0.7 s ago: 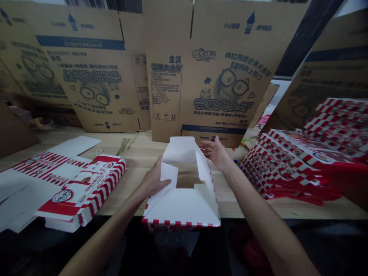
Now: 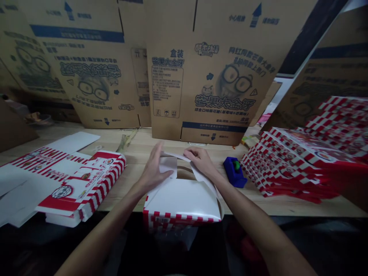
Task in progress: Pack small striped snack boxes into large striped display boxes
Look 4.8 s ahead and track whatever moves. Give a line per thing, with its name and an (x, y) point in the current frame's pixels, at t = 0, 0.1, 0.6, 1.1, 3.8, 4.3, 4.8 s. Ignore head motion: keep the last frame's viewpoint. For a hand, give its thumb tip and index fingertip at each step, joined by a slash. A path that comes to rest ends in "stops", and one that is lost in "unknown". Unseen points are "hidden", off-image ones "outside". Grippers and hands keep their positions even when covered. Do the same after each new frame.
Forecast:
large striped display box: (183, 195) (182, 195) (178, 196) (178, 196) (179, 148) stops
bunch of small striped snack boxes: (308, 151) (308, 151) (308, 151) (308, 151) (310, 144) (286, 174) (183, 190)
left hand: (171, 170)/(164, 146) (171, 171)/(169, 149) (171, 169)/(170, 160) (174, 179)/(172, 162) (178, 165)/(164, 150) (201, 163)/(215, 171) (164, 210)/(165, 177)
right hand: (186, 149)/(184, 155) (194, 146)/(189, 152) (194, 178)/(200, 156) (196, 167)/(194, 161) (326, 159)/(314, 160) (315, 200)/(298, 187) (207, 216)/(210, 175)

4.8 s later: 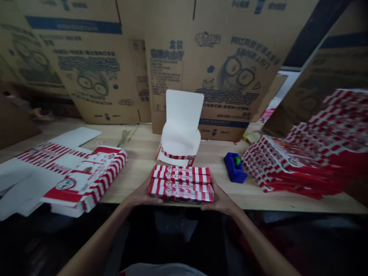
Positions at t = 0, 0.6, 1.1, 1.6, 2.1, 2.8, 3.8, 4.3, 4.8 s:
large striped display box: (179, 144) (179, 144) (179, 144) (179, 144) (179, 144) (179, 144) (183, 154) stops
bunch of small striped snack boxes: (181, 184) (180, 182) (176, 183) (180, 184) (177, 181) (174, 128) (183, 153) (180, 155) (179, 153)
left hand: (163, 203)/(164, 172) (165, 191)/(158, 165) (164, 192)/(158, 164) (163, 194)/(158, 163) (163, 192)/(159, 164) (152, 150)/(149, 133) (165, 160)/(173, 165) (159, 154)/(179, 159) (162, 169)/(168, 174)
right hand: (205, 209)/(209, 169) (200, 208)/(202, 167) (186, 205)/(177, 164) (212, 165)/(203, 155) (187, 196)/(183, 161) (193, 149)/(199, 110) (178, 137)/(181, 145) (170, 140)/(173, 148) unknown

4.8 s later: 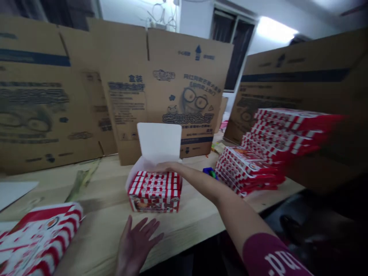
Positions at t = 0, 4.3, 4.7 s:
bunch of small striped snack boxes: (293, 123) (147, 239) (135, 248)
left hand: (136, 216)/(146, 217) (126, 273)/(115, 227) outside/(117, 226)

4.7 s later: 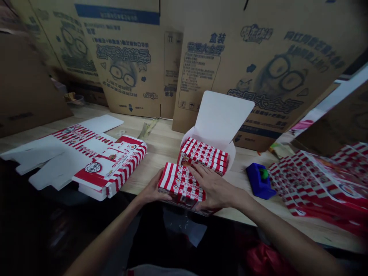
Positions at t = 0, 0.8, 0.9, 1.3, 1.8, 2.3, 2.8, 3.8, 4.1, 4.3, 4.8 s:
large striped display box: (207, 152) (207, 152) (207, 152) (207, 152) (207, 152) (207, 152) (207, 152) (207, 159) (202, 167) stops
bunch of small striped snack boxes: (204, 156) (207, 160) (207, 161) (206, 161) (207, 162) (207, 162) (206, 162) (201, 173) (201, 173) (201, 173) hidden
bunch of small striped snack boxes: (184, 186) (233, 156) (245, 129) (220, 131) (213, 132) (215, 132) (209, 140) (201, 152) (201, 152) (201, 152) hidden
left hand: (172, 199)/(169, 167) (186, 161)/(190, 149) (203, 158)/(203, 149) (213, 162)/(206, 150) (214, 166)/(205, 152) (214, 167)/(205, 154) (215, 169)/(205, 155) (190, 133)/(198, 135) (185, 150)/(185, 146) (186, 151)/(185, 149) (185, 152)/(186, 143)
right hand: (196, 213)/(188, 167) (256, 178)/(253, 133) (262, 150)/(265, 109) (227, 130)/(215, 119) (222, 130)/(210, 121) (222, 131)/(211, 119) (211, 147)/(206, 128) (239, 150)/(226, 140) (228, 156)/(217, 147) (221, 156)/(217, 147) (221, 154)/(217, 151)

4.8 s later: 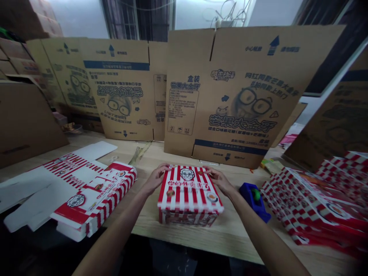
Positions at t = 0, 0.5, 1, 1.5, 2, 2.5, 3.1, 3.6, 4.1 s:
piece of clear tape: hidden hidden hidden hidden hidden hidden hidden (260, 204) (261, 223)
left hand: (171, 177)/(173, 168) (176, 203)/(179, 188) (175, 213)/(178, 193) (179, 206)/(182, 194) (178, 218)/(185, 201) (177, 212)/(185, 201) (180, 207)/(184, 201) (181, 204)/(185, 197) (181, 205)/(187, 197)
right hand: (206, 178)/(204, 174) (205, 202)/(197, 188) (202, 214)/(196, 194) (206, 205)/(197, 193) (206, 219)/(197, 201) (205, 216)/(198, 204) (267, 207)/(265, 206) (262, 201)/(261, 206) (266, 219)/(265, 227)

